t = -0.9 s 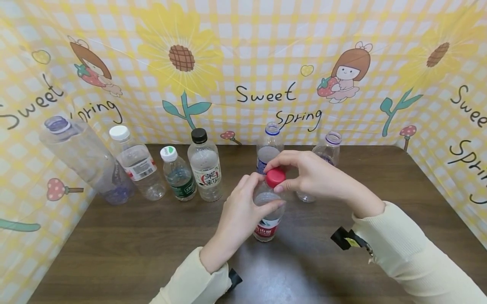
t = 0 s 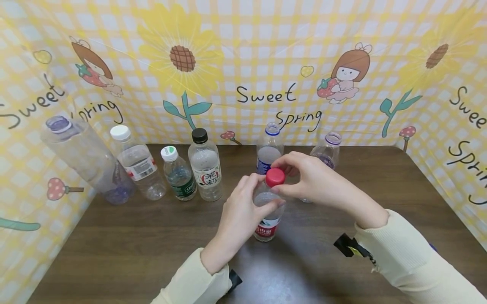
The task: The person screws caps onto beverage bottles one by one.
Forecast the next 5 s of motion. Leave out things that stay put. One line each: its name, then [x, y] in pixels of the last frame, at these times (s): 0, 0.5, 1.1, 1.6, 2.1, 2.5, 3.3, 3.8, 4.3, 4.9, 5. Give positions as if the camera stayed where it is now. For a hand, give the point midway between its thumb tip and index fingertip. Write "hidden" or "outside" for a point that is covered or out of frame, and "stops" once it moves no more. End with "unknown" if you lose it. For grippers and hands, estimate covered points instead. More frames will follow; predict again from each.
clear bottle with red label: [268, 211] [267, 211] [268, 211] [267, 208] [247, 183] [243, 174] [241, 166] stops
red bottle cap: [275, 177] [275, 177] [275, 176] [271, 175] [245, 153] [241, 143] [240, 135] [241, 134] [241, 131] stops
left hand: [268, 191] [268, 191] [268, 190] [264, 184] [241, 163] [236, 153] [234, 145] stops
right hand: [266, 180] [267, 182] [267, 181] [288, 177] [332, 184] [363, 201] [369, 228] [365, 231] [363, 234] stops

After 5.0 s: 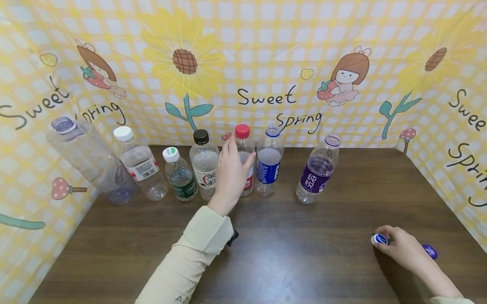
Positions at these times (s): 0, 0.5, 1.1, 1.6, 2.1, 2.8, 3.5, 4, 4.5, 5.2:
clear bottle with blue label: [269, 161] [269, 161] [269, 161] [272, 162] [273, 165] [270, 183] [266, 208] [269, 221] stops
blue-topped white cap: [379, 240] [380, 239] [381, 228] [371, 226] [366, 221] [347, 201] [312, 179] [289, 180] [278, 191] [273, 194]
left hand: [237, 144] [240, 138] [261, 143] [264, 145] [265, 147] [265, 162] [260, 193] [264, 209] stops
right hand: [363, 237] [364, 236] [366, 225] [357, 224] [350, 219] [330, 201] [294, 183] [271, 185] [263, 193] [261, 197]

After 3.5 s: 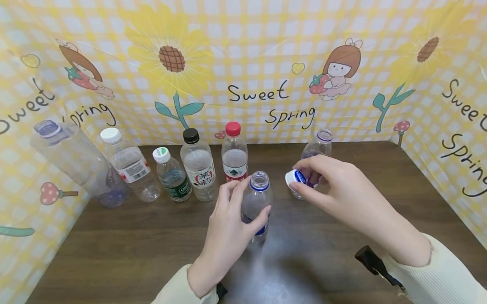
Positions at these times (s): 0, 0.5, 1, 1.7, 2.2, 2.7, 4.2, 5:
clear bottle with blue label: [257, 207] [260, 220] [260, 222] stops
blue-topped white cap: [296, 178] [273, 181] [265, 192] [264, 195] [263, 195] [264, 197] stops
left hand: [252, 192] [256, 208] [257, 210] stops
right hand: [285, 180] [261, 184] [253, 193] [252, 196] [252, 199] [257, 193] [253, 202] [260, 195]

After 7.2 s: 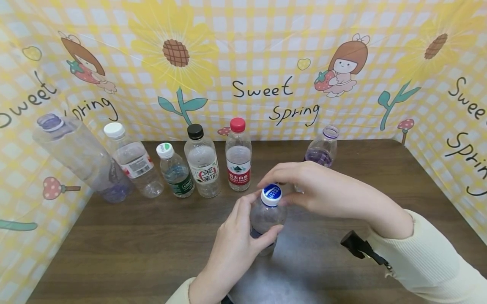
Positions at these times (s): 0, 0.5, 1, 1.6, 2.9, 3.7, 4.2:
clear bottle with blue label: [267, 221] [268, 221] [268, 221] [270, 210] [275, 175] [281, 168] [281, 169]
blue-topped white cap: [271, 194] [272, 195] [273, 194] [275, 181] [279, 143] [286, 136] [285, 136]
left hand: [262, 210] [262, 209] [264, 209] [265, 195] [268, 157] [275, 150] [274, 151]
right hand: [262, 194] [262, 196] [262, 197] [314, 188] [390, 225] [386, 230] [383, 227]

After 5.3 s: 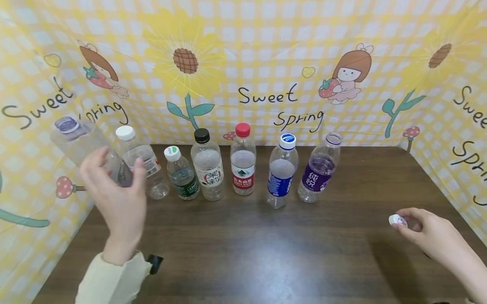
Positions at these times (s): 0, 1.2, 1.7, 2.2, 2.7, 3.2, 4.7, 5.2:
tall purple-tinted bottle: [90, 154] [95, 159] [95, 159] [89, 164] [85, 168] [88, 169] [265, 197] [268, 199]
white cap with small logo: [397, 221] [393, 219] [388, 218] [384, 206] [368, 181] [354, 166] [272, 152] [271, 160]
left hand: [121, 153] [87, 161] [93, 162] [88, 167] [88, 174] [100, 176] [250, 200] [254, 201]
right hand: [386, 218] [381, 218] [375, 217] [371, 205] [356, 180] [342, 165] [260, 152] [261, 159]

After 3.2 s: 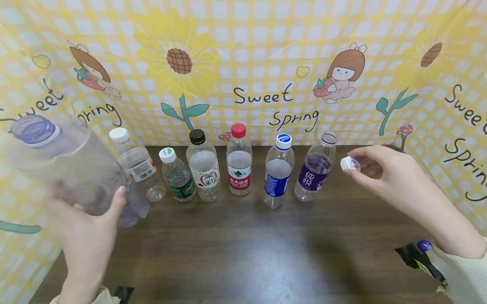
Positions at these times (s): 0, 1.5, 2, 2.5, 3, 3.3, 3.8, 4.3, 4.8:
tall purple-tinted bottle: [80, 173] [262, 198] [265, 200] stops
white cap with small logo: [350, 165] [268, 152] [267, 160] [266, 164] [266, 167] stops
left hand: [92, 180] [247, 200] [251, 202] stops
right hand: [338, 164] [257, 152] [257, 160] [251, 164] [254, 172] [258, 166] [256, 170] stops

